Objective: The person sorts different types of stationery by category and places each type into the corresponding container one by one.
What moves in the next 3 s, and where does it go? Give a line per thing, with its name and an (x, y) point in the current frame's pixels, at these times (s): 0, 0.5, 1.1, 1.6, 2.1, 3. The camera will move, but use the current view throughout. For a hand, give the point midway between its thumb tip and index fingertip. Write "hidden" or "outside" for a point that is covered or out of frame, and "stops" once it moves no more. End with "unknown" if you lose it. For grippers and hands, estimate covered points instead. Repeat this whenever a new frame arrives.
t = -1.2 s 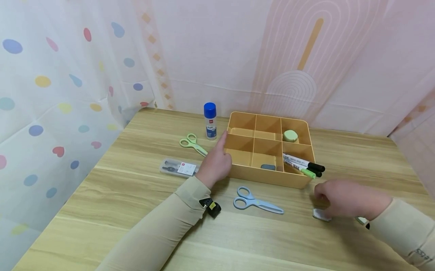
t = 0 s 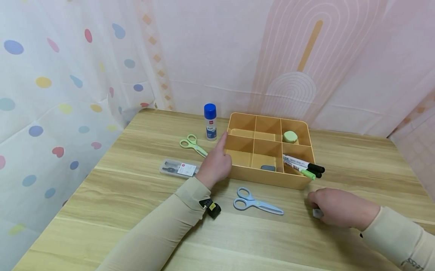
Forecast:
white oval eraser: (319, 214) (317, 212) (309, 210) (303, 208) (293, 200) (285, 162)
right hand: (307, 212) (304, 211) (298, 210) (293, 209) (282, 202) (273, 166)

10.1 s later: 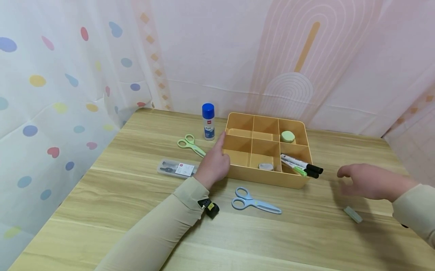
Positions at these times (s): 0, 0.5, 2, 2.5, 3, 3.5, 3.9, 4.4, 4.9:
gray-green rectangular eraser: (353, 215) (353, 215) (358, 217) (357, 213) (347, 200) (346, 192) (344, 182) (340, 172) (333, 162)
right hand: (328, 182) (336, 199) (340, 206) (338, 201) (336, 195) (335, 191) (333, 183) (327, 174) (321, 165)

